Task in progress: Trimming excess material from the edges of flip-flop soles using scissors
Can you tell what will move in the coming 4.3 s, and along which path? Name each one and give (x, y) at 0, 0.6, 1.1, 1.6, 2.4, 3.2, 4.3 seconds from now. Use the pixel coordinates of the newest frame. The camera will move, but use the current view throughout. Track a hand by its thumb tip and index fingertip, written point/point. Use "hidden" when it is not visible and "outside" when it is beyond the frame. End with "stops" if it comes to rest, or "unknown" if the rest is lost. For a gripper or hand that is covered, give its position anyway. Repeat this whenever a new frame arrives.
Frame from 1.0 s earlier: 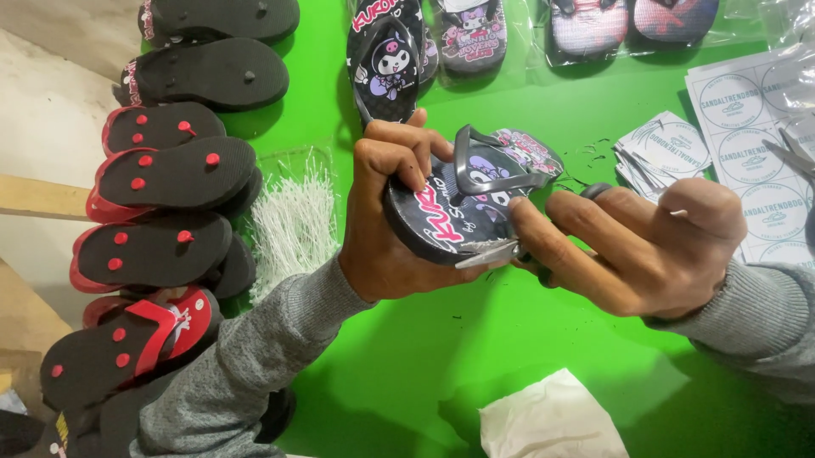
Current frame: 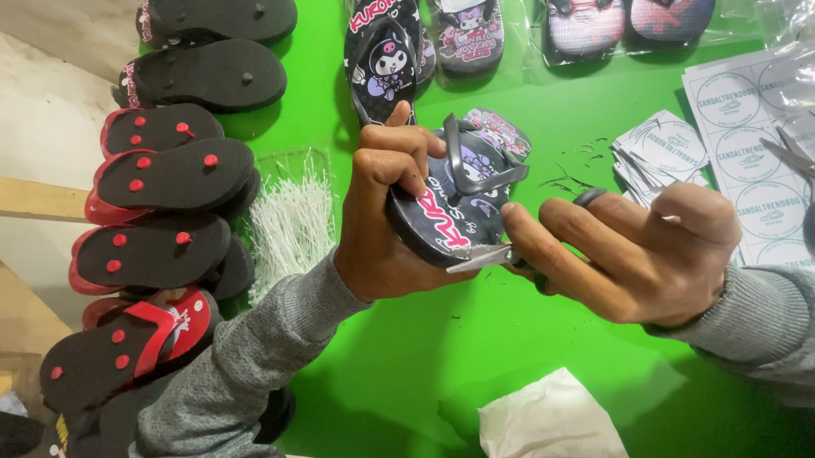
black Kuromi print flip-flop: (461, 191) (452, 179) (431, 165) (417, 155) (401, 142) (396, 146) (428, 124)
scissors with pink and black handles: (528, 257) (528, 251) (524, 247) (531, 257) (523, 236) (563, 191) (646, 245)
left hand: (494, 252)/(415, 191) (500, 245)/(413, 186) (482, 214)/(411, 187) (451, 193)/(414, 191) (446, 176)/(426, 176) (443, 163)/(446, 173) (615, 271)/(569, 255)
right hand: (522, 243)/(516, 207) (520, 245)/(514, 201) (519, 249)/(520, 201) (531, 249)/(532, 216) (501, 248)/(528, 204) (529, 217)/(554, 165) (629, 239)/(623, 220)

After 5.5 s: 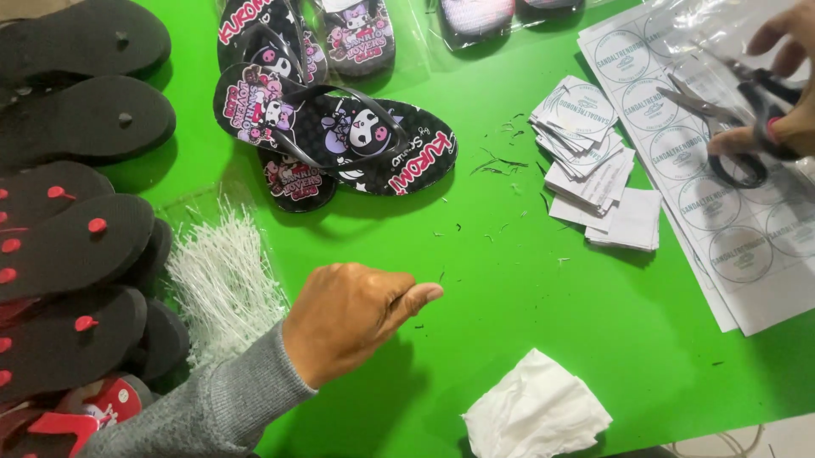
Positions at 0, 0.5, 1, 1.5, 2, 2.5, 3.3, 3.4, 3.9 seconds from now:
black Kuromi print flip-flop: (336, 131) (336, 131) (336, 131) (337, 138) (334, 57) (449, 102) (442, 106) (436, 118) (428, 197)
scissors with pink and black handles: (762, 87) (766, 97) (772, 111) stops
crumpled white tissue: (535, 407) (535, 407) (535, 407) (512, 408) (483, 94) (489, 324) (398, 250) (423, 318) (714, 457)
left hand: (434, 294)/(381, 320) (367, 228)/(354, 188) (378, 195)/(372, 89) (372, 200)/(392, 112) (394, 95)/outside (494, 160)/(499, 51) (498, 129)/(429, 38) (498, 144)/(427, 53) (491, 156)/(422, 97)

